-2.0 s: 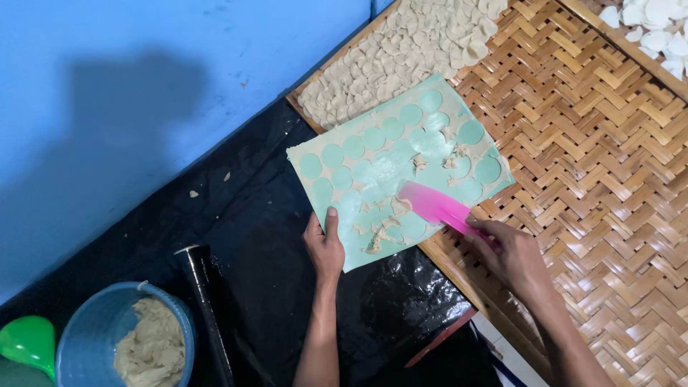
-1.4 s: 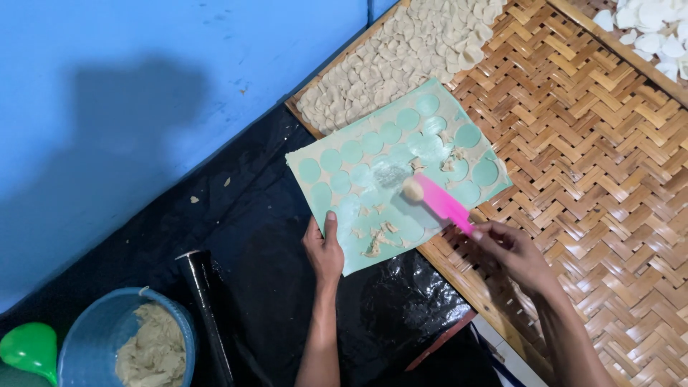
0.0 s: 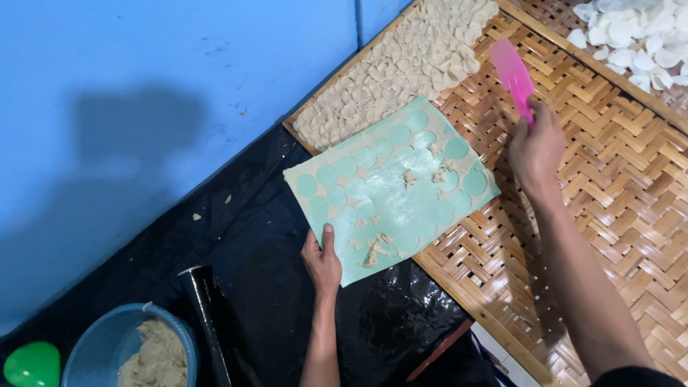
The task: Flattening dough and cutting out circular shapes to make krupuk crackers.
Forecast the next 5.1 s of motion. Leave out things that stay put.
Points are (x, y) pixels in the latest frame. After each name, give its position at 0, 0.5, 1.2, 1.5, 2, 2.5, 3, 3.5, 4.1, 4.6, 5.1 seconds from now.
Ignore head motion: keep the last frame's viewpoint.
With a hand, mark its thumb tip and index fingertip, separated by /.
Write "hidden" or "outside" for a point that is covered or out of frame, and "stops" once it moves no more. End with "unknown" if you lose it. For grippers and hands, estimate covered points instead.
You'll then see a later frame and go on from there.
light green plastic sheet: (389, 191) (386, 194) (275, 310) (229, 343) (223, 321) (241, 296) stops
pink spatula: (519, 90) (517, 160) (404, 210) (371, 244) (352, 273) (413, 290) (410, 299) (341, 337) (351, 309) (308, 361) (339, 292)
beige dough scraps: (385, 196) (386, 196) (303, 308) (278, 324) (273, 306) (284, 290) (286, 289) (289, 310) (281, 297) (272, 304) (275, 302)
left hand: (328, 226)/(328, 219) (322, 229)/(330, 222) (200, 267)/(199, 258) (228, 329)/(206, 313) outside outside/(265, 371) outside/(258, 373) outside/(257, 371) outside/(260, 369) outside/(272, 364) (281, 375)/(277, 363)
right hand: (526, 120)/(531, 107) (524, 187)/(532, 180) (428, 237)/(427, 232) (391, 267)/(398, 252) (376, 293)/(382, 281) (443, 310)/(437, 289) (442, 325)/(429, 305) (374, 359)/(360, 337) (393, 319)/(366, 300) (350, 350)/(306, 347) (376, 305)/(354, 283)

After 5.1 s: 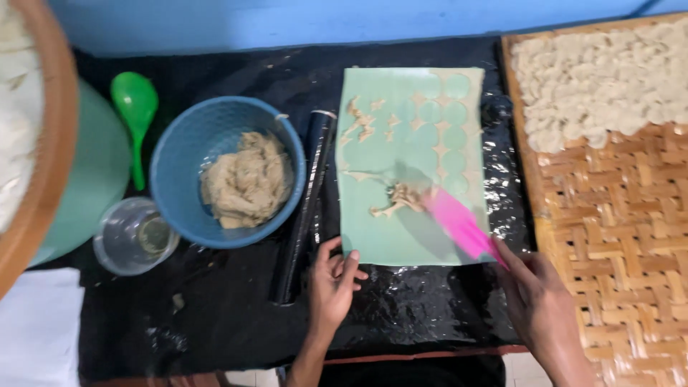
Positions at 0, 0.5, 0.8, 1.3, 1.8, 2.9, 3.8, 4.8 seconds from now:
pink spatula: (470, 234) (518, 296) (502, 264) (475, 186) (513, 246) (476, 261) (449, 146) (436, 133)
left hand: (355, 254)/(348, 241) (359, 253)/(343, 229) (362, 254)/(344, 225) (362, 254)/(343, 228) (359, 257)/(342, 228) (354, 269)/(339, 241) (355, 266)/(341, 237) (357, 267)/(344, 238)
right hand: (500, 271)/(496, 239) (558, 338)/(556, 302) (531, 302)/(528, 274) (501, 223)/(501, 196) (529, 283)/(533, 261) (507, 303)/(504, 266) (473, 182)/(469, 155) (463, 155)/(458, 134)

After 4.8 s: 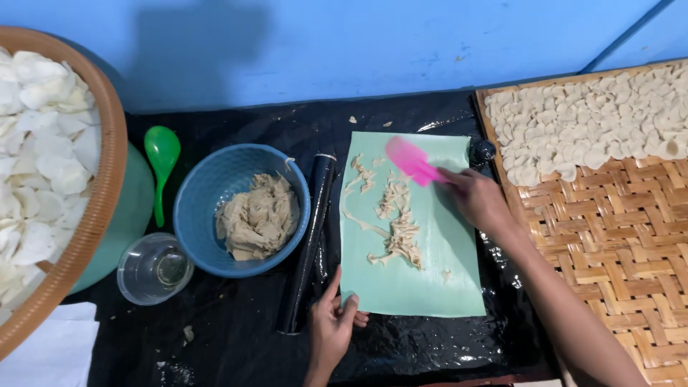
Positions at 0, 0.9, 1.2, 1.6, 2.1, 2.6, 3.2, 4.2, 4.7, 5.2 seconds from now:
pink spatula: (421, 168) (389, 190) (424, 223) (455, 230) (488, 260) (439, 255) (407, 274) (439, 252) (397, 245) (441, 239)
beige dough scraps: (401, 231) (401, 225) (407, 240) (415, 233) (394, 248) (398, 244) (388, 250) (391, 245) (391, 247) (414, 243)
left hand: (356, 296)/(342, 268) (357, 291)/(344, 263) (355, 292)/(341, 264) (356, 292)/(341, 263) (358, 289)/(343, 263) (362, 289)/(347, 261) (377, 298)/(353, 264) stops
right hand: (447, 186)/(441, 168) (416, 192)/(406, 184) (463, 226)/(441, 214) (485, 253)/(481, 242) (520, 298)/(516, 273) (459, 296)/(459, 273) (441, 323)/(428, 287) (468, 292)/(464, 262) (432, 278)/(415, 244) (472, 270)/(468, 245)

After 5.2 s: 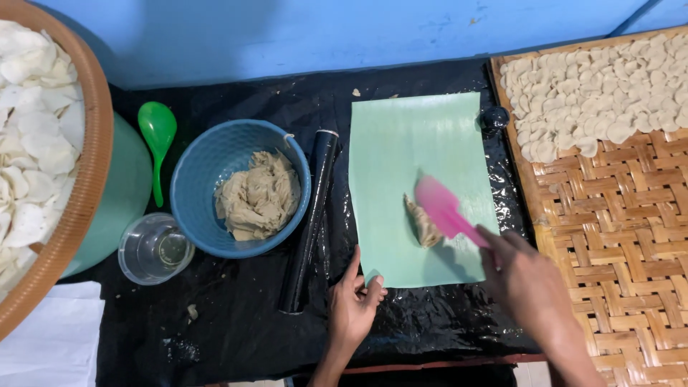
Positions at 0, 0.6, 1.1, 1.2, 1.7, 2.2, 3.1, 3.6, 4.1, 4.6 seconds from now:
pink spatula: (451, 219) (463, 256) (442, 207) (437, 212) (446, 214) (472, 248) (543, 193) stops
black rolling pin: (310, 221) (310, 221) (310, 221) (310, 221) (310, 221) (318, 215) (385, 223) (395, 237) (402, 231) (404, 238)
beige dough scraps: (424, 224) (417, 227) (419, 228) (419, 233) (418, 233) (403, 221) stops
left hand: (380, 278)/(356, 246) (380, 277)/(357, 246) (379, 276)/(354, 245) (379, 276)/(354, 245) (380, 276)/(355, 245) (325, 261)/(296, 229) (370, 256)/(353, 223) (382, 253)/(381, 220) (398, 231)/(376, 193) (387, 251)/(377, 215)
right hand: (485, 252)/(481, 226) (501, 295)/(496, 267) (484, 226)/(460, 201) (490, 226)/(458, 204) (513, 234)/(473, 208) (511, 284)/(513, 263) (470, 287)/(469, 250) (450, 244)/(453, 219) (431, 211)/(434, 180) (429, 248)/(443, 207)

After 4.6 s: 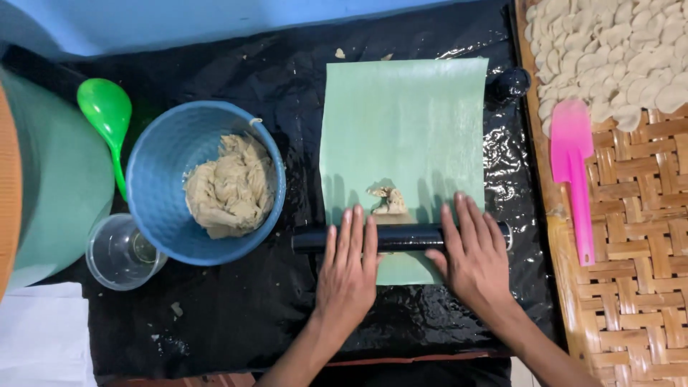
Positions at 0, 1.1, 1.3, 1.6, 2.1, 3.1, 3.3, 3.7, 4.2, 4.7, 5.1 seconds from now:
black rolling pin: (401, 238) (403, 235) (404, 249) (408, 271) (405, 274) (415, 222) (414, 216) (416, 224) (415, 244) (416, 257) (408, 252)
left hand: (381, 256)/(369, 217) (387, 223)/(361, 181) (387, 258)/(365, 217) (371, 303)/(372, 267) (370, 302)/(363, 265) (393, 209)/(373, 167) (392, 197)/(371, 153) (383, 247)/(377, 211) (395, 244)/(370, 200) (395, 263)/(366, 217) (367, 270)/(370, 236)
right hand: (429, 249)/(447, 204) (437, 210)/(452, 169) (438, 247)/(455, 207) (449, 294)/(458, 261) (446, 312)/(431, 284) (431, 191)/(437, 154) (438, 168)/(448, 136) (446, 208)/(449, 193) (437, 219)/(442, 181) (438, 235)/(454, 193) (430, 259)/(448, 220)

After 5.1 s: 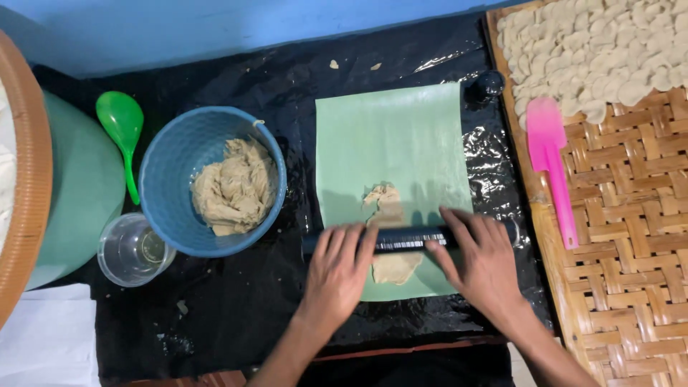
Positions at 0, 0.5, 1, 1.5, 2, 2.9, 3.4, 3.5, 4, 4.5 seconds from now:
black rolling pin: (409, 239) (414, 223) (415, 219) (422, 281) (416, 262) (414, 271) (409, 252) (409, 242) (413, 232) (416, 245)
beige dough scraps: (391, 229) (391, 229) (391, 229) (391, 229) (391, 229) (403, 269) stops
left hand: (369, 257)/(371, 223) (391, 231)/(368, 190) (391, 220)/(365, 179) (371, 295)/(380, 264) (372, 279)/(378, 248) (377, 297)/(372, 263) (371, 274)/(375, 241) (373, 264)/(374, 232) (389, 236)/(364, 198) (391, 258)/(366, 218)
right hand: (430, 244)/(446, 207) (432, 213)/(437, 177) (436, 206)/(450, 166) (441, 291)/(454, 252) (424, 223)/(417, 200) (419, 258)/(411, 243) (441, 232)/(446, 217) (436, 228)/(442, 202) (434, 208)/(432, 173) (439, 240)/(455, 200)

